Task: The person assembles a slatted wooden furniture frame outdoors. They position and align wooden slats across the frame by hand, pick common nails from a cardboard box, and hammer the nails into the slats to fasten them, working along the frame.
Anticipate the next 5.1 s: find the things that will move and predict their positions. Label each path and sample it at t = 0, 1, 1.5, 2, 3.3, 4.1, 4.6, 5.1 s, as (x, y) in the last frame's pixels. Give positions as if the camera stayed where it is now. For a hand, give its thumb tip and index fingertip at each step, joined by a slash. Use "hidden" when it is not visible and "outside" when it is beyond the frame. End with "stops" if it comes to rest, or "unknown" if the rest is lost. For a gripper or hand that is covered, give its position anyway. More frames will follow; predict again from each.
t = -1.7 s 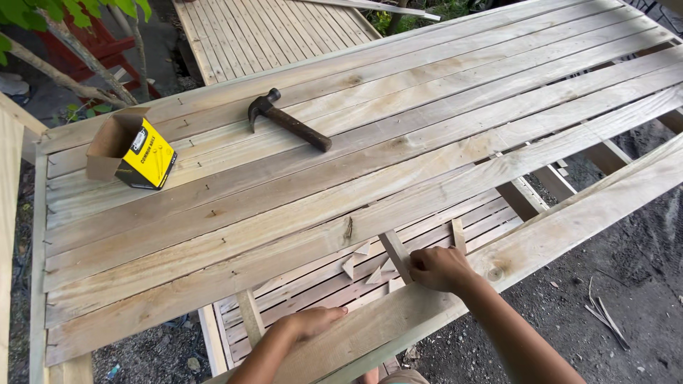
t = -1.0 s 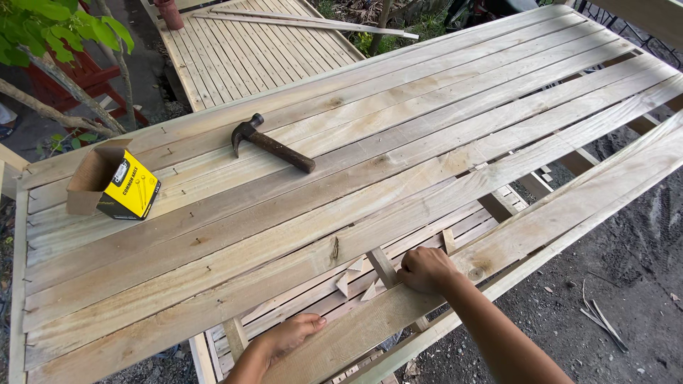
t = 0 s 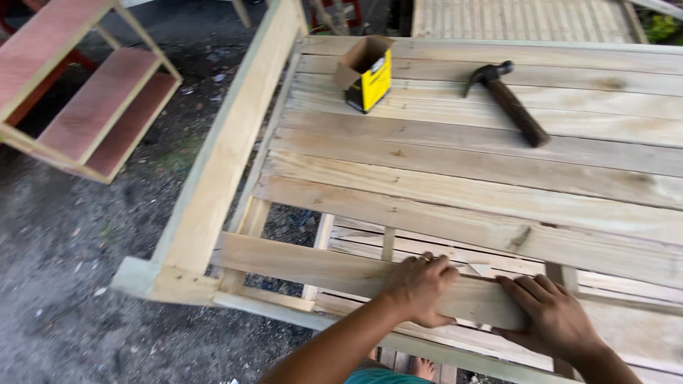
wooden slat with round knot: (491, 302) (389, 317) (389, 317) (389, 317) outside outside outside outside
wooden slat with greenish grain: outside (434, 285) (431, 269) (465, 272) outside outside stops
left hand: (449, 327)/(447, 275) (376, 250)/(352, 261) (368, 230)/(352, 247) (370, 223)/(362, 220) (570, 351)/(574, 320) (589, 332)/(566, 323) (603, 346)/(579, 339) (601, 348)/(576, 342)
right hand: (495, 330)/(497, 272) (534, 269)/(543, 263) unknown

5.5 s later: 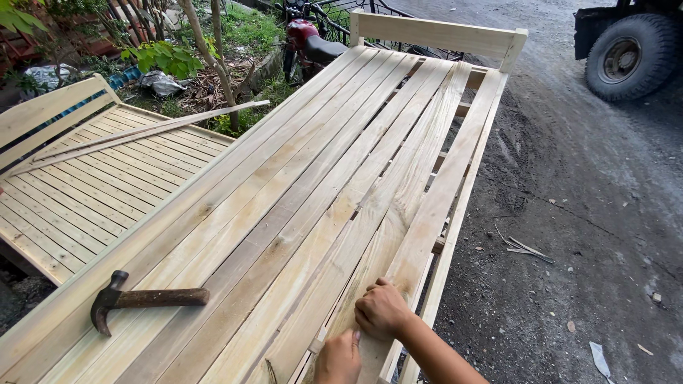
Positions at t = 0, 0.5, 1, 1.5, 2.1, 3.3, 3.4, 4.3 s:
wooden slat with round knot: (427, 224) (443, 225) (439, 234) (437, 228) (431, 234) (435, 231) (433, 232) (434, 242)
wooden slat with greenish grain: (393, 226) (393, 226) (393, 226) (393, 226) (393, 226) (393, 236) (391, 241) (347, 345)
left hand: (359, 328)/(354, 340) (378, 342)/(370, 348) (378, 345)/(371, 352) (392, 366)/(369, 343) (393, 373)/(358, 330) (376, 323)/(364, 285) (384, 334)/(374, 293) outside/(363, 349)
right hand: (358, 312)/(371, 316) (373, 318)/(386, 325) (370, 322)/(383, 326) (369, 320)/(381, 322) (365, 317)/(375, 319) (374, 311)/(386, 287) (376, 310)/(385, 291) (371, 323)/(385, 324)

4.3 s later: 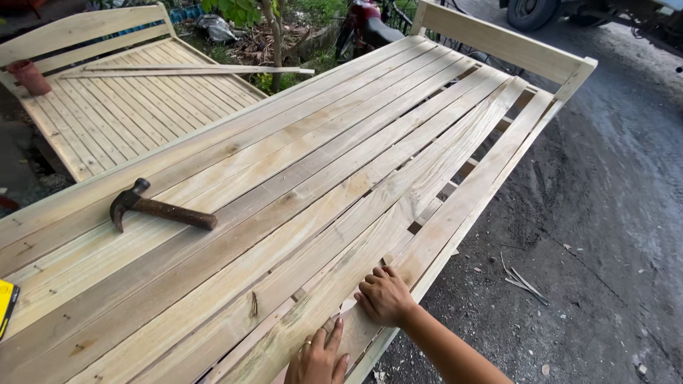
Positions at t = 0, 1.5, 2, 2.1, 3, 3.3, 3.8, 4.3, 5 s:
wooden slat with round knot: (438, 235) outside outside outside (373, 318) (387, 298) (354, 343) outside outside
left hand: (349, 358)/(341, 314) outside outside outside outside/(293, 370) outside/(293, 370) outside/(301, 364) outside outside
right hand: (356, 293)/(368, 299) outside outside outside (396, 358)/(354, 291) (393, 348)/(360, 288) (395, 347)/(360, 286) outside outside

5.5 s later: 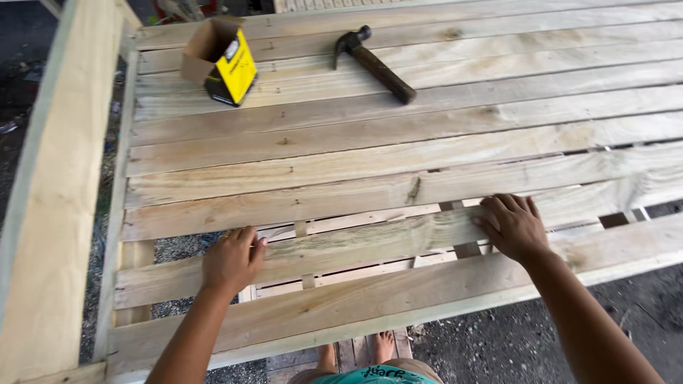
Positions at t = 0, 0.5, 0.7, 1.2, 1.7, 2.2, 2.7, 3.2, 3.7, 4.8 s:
wooden slat with greenish grain: (438, 230) (454, 240) (459, 242) (485, 234) stops
wooden slat with dark split knot: (427, 189) (427, 189) (427, 189) (427, 192) (403, 197) (431, 204) (428, 207) (425, 210) (426, 208) (420, 212)
left hand: (265, 238)/(255, 239) (263, 251)/(252, 269) (261, 255)/(251, 273) (287, 229)/(276, 203) (277, 225)/(284, 188) (296, 224)/(275, 207) (268, 206)/(260, 216) (264, 212)/(259, 215) (270, 209)/(264, 213) (269, 208)/(265, 215)
right hand: (474, 218)/(485, 199) (464, 225)/(481, 227) (468, 224)/(483, 230) (465, 211)/(472, 178) (502, 201)/(479, 161) (508, 210)/(489, 171) (497, 211)/(476, 173) (498, 217)/(468, 175) (504, 214)/(475, 172) (492, 217)/(469, 179)

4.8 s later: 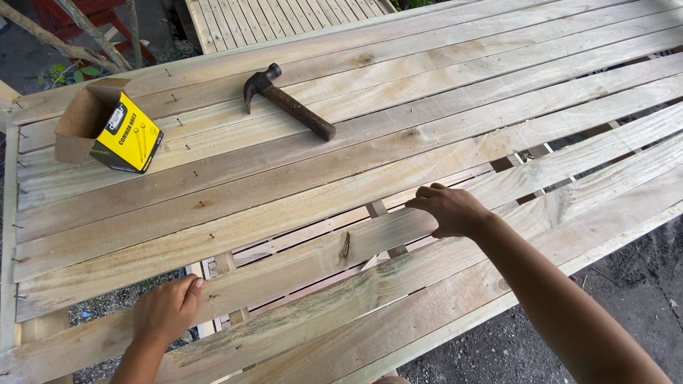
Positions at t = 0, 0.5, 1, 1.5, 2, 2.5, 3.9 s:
wooden slat with dark split knot: (368, 239) (369, 241) (324, 260) (326, 262) (369, 248) (371, 243) (377, 250)
left hand: (202, 274)/(200, 280) (205, 279)/(201, 289) (219, 273)/(214, 284) (221, 275)/(218, 285) (234, 276)/(223, 293) (222, 278)/(208, 299) (249, 273)/(232, 300)
right hand: (434, 237)/(405, 202) (433, 239)/(410, 203) (333, 239)/(336, 226) (332, 230)/(352, 243) (349, 229)/(361, 232) (341, 221)/(368, 240) (358, 229)/(364, 227)

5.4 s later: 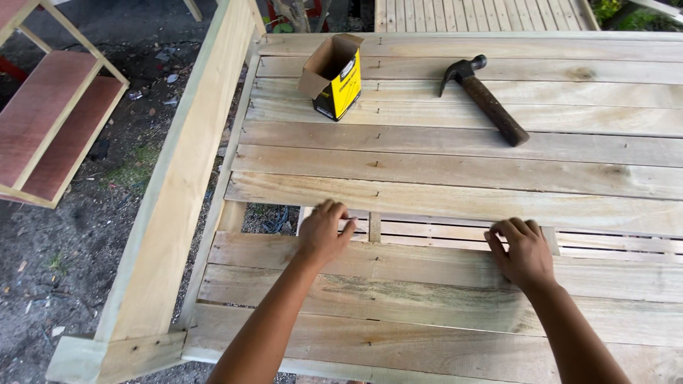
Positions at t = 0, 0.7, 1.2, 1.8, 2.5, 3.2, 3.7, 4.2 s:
claw hammer: (486, 101) (486, 101) (486, 101) (486, 101) (487, 98) (553, 242) (566, 319) outside
yellow cardboard nail box: (334, 79) (334, 79) (340, 73) (412, 126) (431, 147) (413, 148) (425, 133) (425, 133)
yellowish wooden slat: (459, 202) (476, 228) (636, 216) stops
left hand: (356, 223)/(346, 217) (342, 230)/(343, 193) (353, 95)/(341, 89) (412, 143)/(399, 145) (429, 133)/(424, 137) (413, 142)/(411, 142) (500, 182)/(501, 162) (517, 255)/(515, 251)
right hand: (484, 229)/(491, 226) (457, 230)/(472, 210) (439, 206)/(449, 177) (429, 188)/(442, 159) (483, 123)/(497, 116) (521, 247)/(529, 238) (531, 312)/(542, 309) outside

